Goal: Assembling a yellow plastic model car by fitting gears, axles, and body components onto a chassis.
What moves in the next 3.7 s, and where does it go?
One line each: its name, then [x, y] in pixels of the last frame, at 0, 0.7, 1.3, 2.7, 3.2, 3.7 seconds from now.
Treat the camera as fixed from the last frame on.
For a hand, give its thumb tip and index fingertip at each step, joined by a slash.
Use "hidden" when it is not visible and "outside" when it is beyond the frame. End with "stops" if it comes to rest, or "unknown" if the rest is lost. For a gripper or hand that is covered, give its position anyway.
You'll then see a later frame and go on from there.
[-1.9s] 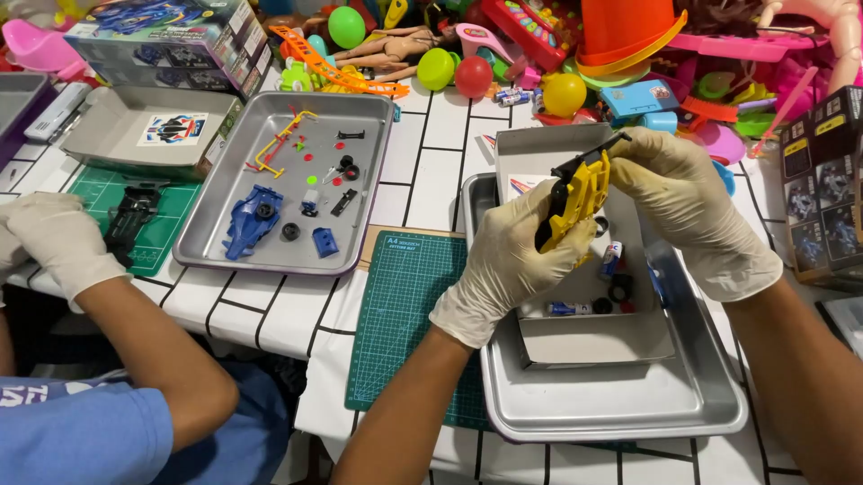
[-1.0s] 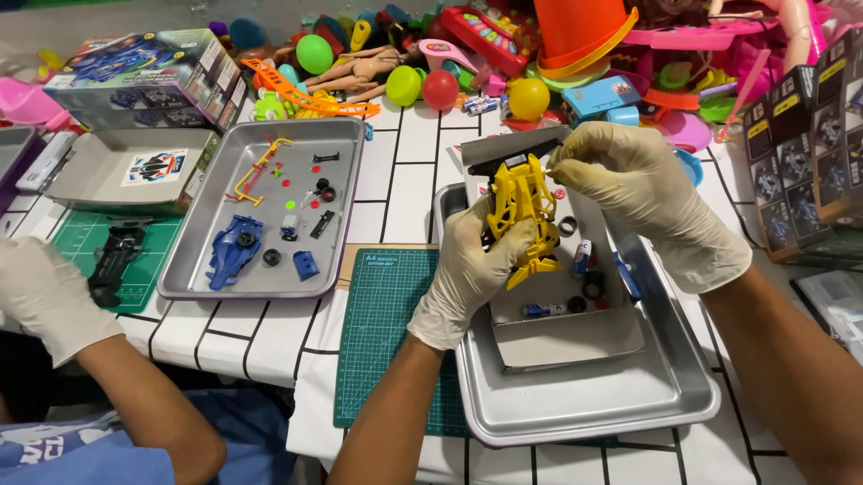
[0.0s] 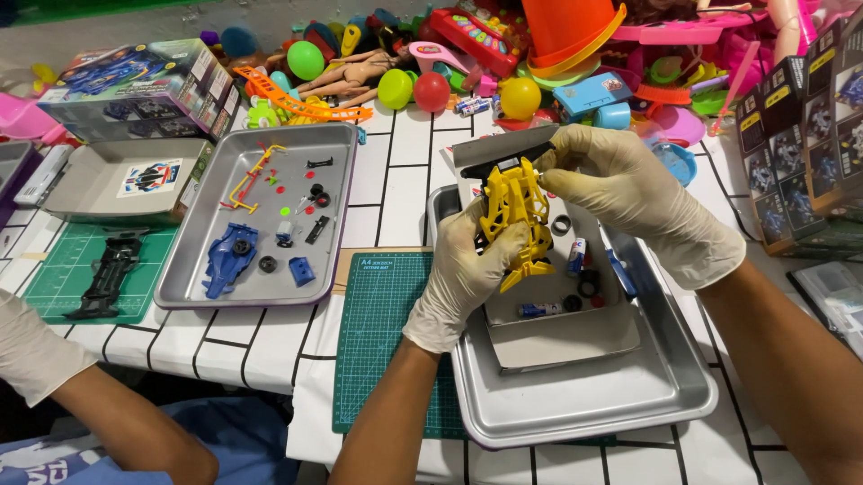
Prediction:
yellow model car with black chassis: [514, 216] [513, 216] [466, 190] [473, 197] [474, 197] [617, 223]
small black wheel hub: [587, 288] [587, 288] [587, 288] hidden [543, 177] hidden
left hand: [534, 226]/[524, 207] [532, 227]/[524, 208] [459, 188]/[468, 168] [476, 195]/[473, 168] [470, 196]/[471, 169] [470, 203]/[470, 177]
right hand: [534, 179]/[538, 172] [537, 176]/[535, 167] [563, 233]/[560, 207] [603, 283]/[600, 267] [546, 196]/[533, 161] [596, 185]/[584, 166]

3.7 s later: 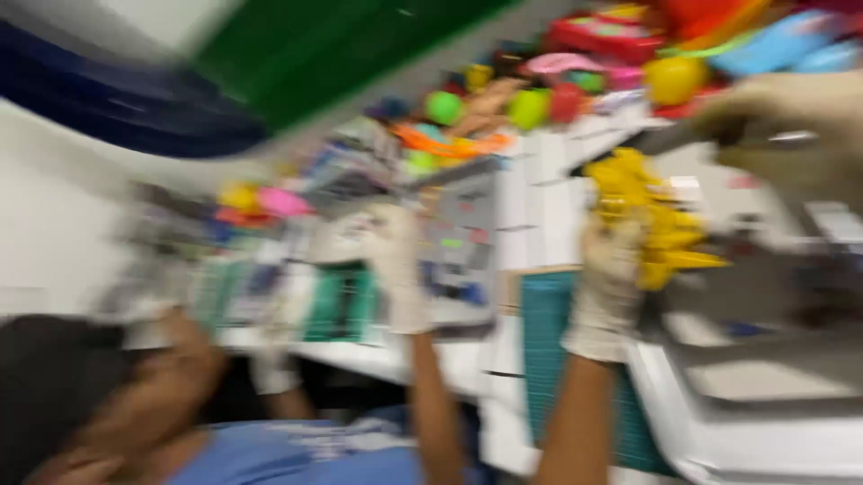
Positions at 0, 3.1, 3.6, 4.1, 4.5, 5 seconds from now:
yellow model car with black chassis: [645, 213] [484, 210] [488, 211] stops
left hand: [492, 204]/[489, 177] [485, 206]/[447, 163] [487, 212]/[449, 162] [490, 215]/[453, 166] [495, 216]/[458, 165] [490, 217]/[442, 170]
right hand: [619, 174]/[605, 156] [655, 163]/[689, 117] [505, 184]/[502, 149] [507, 184]/[503, 156] stops

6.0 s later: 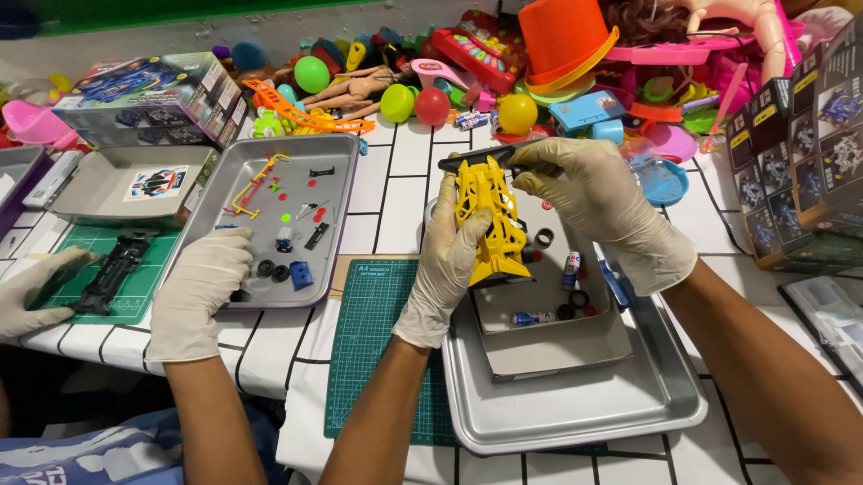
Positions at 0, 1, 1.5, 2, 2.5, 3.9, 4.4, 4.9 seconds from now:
yellow model car with black chassis: [488, 218] [488, 215] [489, 218] [488, 214] [501, 213] [449, 200] [458, 198] [465, 199]
small black wheel hub: [516, 175] [510, 172] [512, 173] [510, 170] hidden [458, 155] hidden hidden
small black wheel hub: [565, 313] [565, 313] [565, 313] hidden hidden hidden [548, 247] [494, 179]
left hand: [496, 218]/[469, 169] [483, 213]/[445, 171] [477, 217]/[450, 176] [494, 211]/[459, 168] [496, 214]/[475, 171] [420, 184]/[449, 166] [431, 192]/[448, 162] [454, 197]/[440, 160]
right hand: [514, 181]/[509, 164] [509, 181]/[505, 164] [511, 177]/[504, 164] [517, 176]/[511, 162] [518, 172]/[512, 161] [568, 312]/[560, 308] [549, 261]/[533, 245] [503, 190]/[500, 162]

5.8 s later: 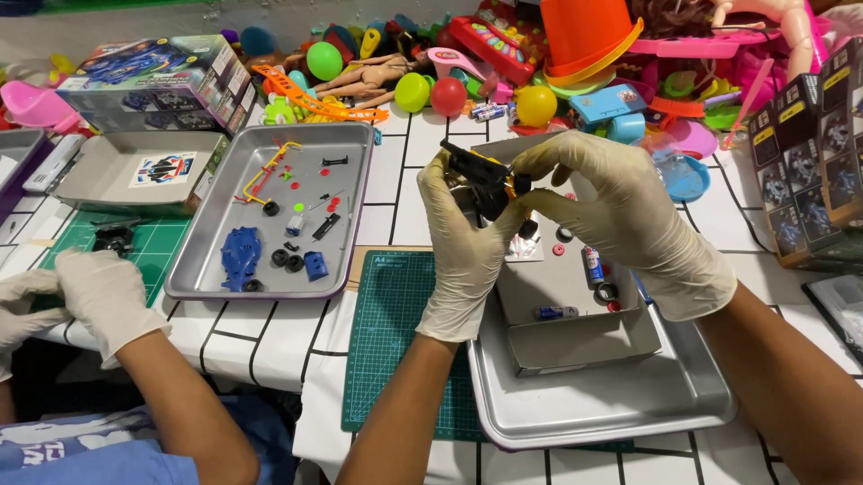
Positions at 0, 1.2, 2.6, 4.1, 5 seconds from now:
yellow model car with black chassis: [483, 182] [480, 182] [480, 183] [536, 188] [503, 182]
small black wheel hub: [520, 183] [517, 181] [522, 182] hidden [456, 175]
left hand: [529, 198]/[454, 152] [528, 194]/[442, 153] [526, 197]/[441, 162] [553, 231]/[488, 143] [513, 201]/[511, 180]
right hand: [519, 200]/[524, 168] [518, 189]/[519, 164] [515, 185]/[529, 169] [526, 239]/[538, 100] [532, 195]/[547, 102]

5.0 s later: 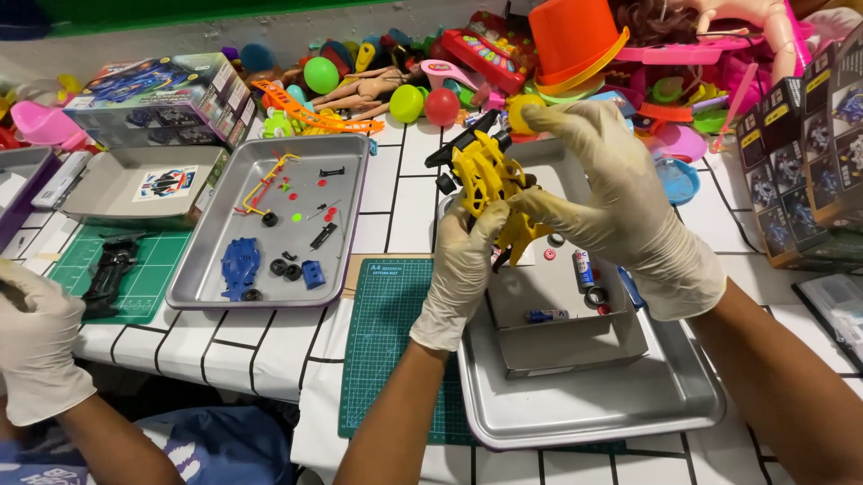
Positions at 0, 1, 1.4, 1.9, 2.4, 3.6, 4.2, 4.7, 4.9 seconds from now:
yellow model car with black chassis: [492, 189] [494, 196] [482, 195] [471, 191] [497, 197] [511, 200] [518, 198] [529, 202] [530, 202]
small black wheel hub: [503, 139] [503, 148] [489, 147] [477, 145] [521, 151] hidden hidden hidden hidden
small black wheel hub: [446, 183] [450, 176] [437, 177] [426, 176] [459, 166] [474, 166] [491, 183] [509, 194] [512, 194]
black rubber tire: [596, 296] [596, 296] [596, 296] [599, 244] [603, 185] [544, 158] [555, 152] stops
left hand: [502, 207]/[501, 187] [499, 201]/[503, 186] [496, 195]/[479, 178] [477, 186]/[465, 169] [497, 198]/[454, 148] [526, 201]/[468, 144] [533, 213]/[461, 137] [542, 226]/[483, 155] [541, 227]/[485, 155]
right hand: [516, 202]/[528, 112] [551, 168]/[552, 138] [579, 277]/[578, 252] [595, 291]/[593, 277] [601, 197]/[597, 179] [544, 169]/[563, 148] [544, 168]/[566, 141] [557, 166]/[571, 145] [560, 165]/[570, 148]

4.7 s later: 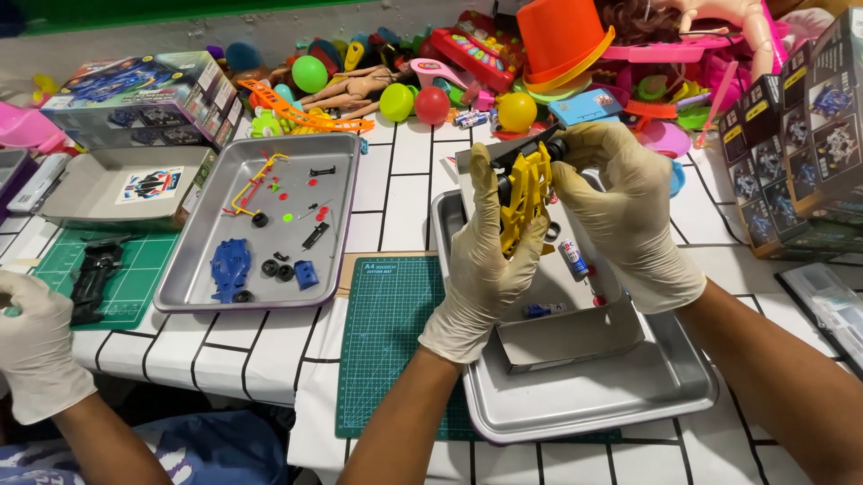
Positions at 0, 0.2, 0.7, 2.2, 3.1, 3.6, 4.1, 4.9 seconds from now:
yellow model car with black chassis: [525, 197] [526, 196] [511, 199] [534, 226] [480, 182] [509, 193] [519, 195] [519, 190]
small black wheel hub: [504, 189] [507, 189] [471, 166] [503, 177] [441, 154] [473, 180] [509, 199] hidden
black rubber tire: [557, 147] [556, 146] [547, 152] [576, 188] [504, 135] [529, 146] hidden hidden
black rubber tire: [553, 230] [553, 230] hidden hidden hidden [538, 192] [546, 192] [538, 192]
left hand: [538, 220]/[478, 151] [536, 221]/[480, 150] [522, 204]/[461, 139] [527, 230]/[501, 159] [490, 187]/[462, 151] [488, 200]/[494, 175] [531, 218]/[476, 140] [500, 215]/[479, 155]
right hand: [551, 161]/[565, 140] [554, 160]/[563, 143] [569, 144]/[557, 136] [566, 186]/[546, 181] [551, 233]/[549, 216] [531, 199]/[533, 171] [528, 206]/[544, 173] [523, 208]/[543, 177]

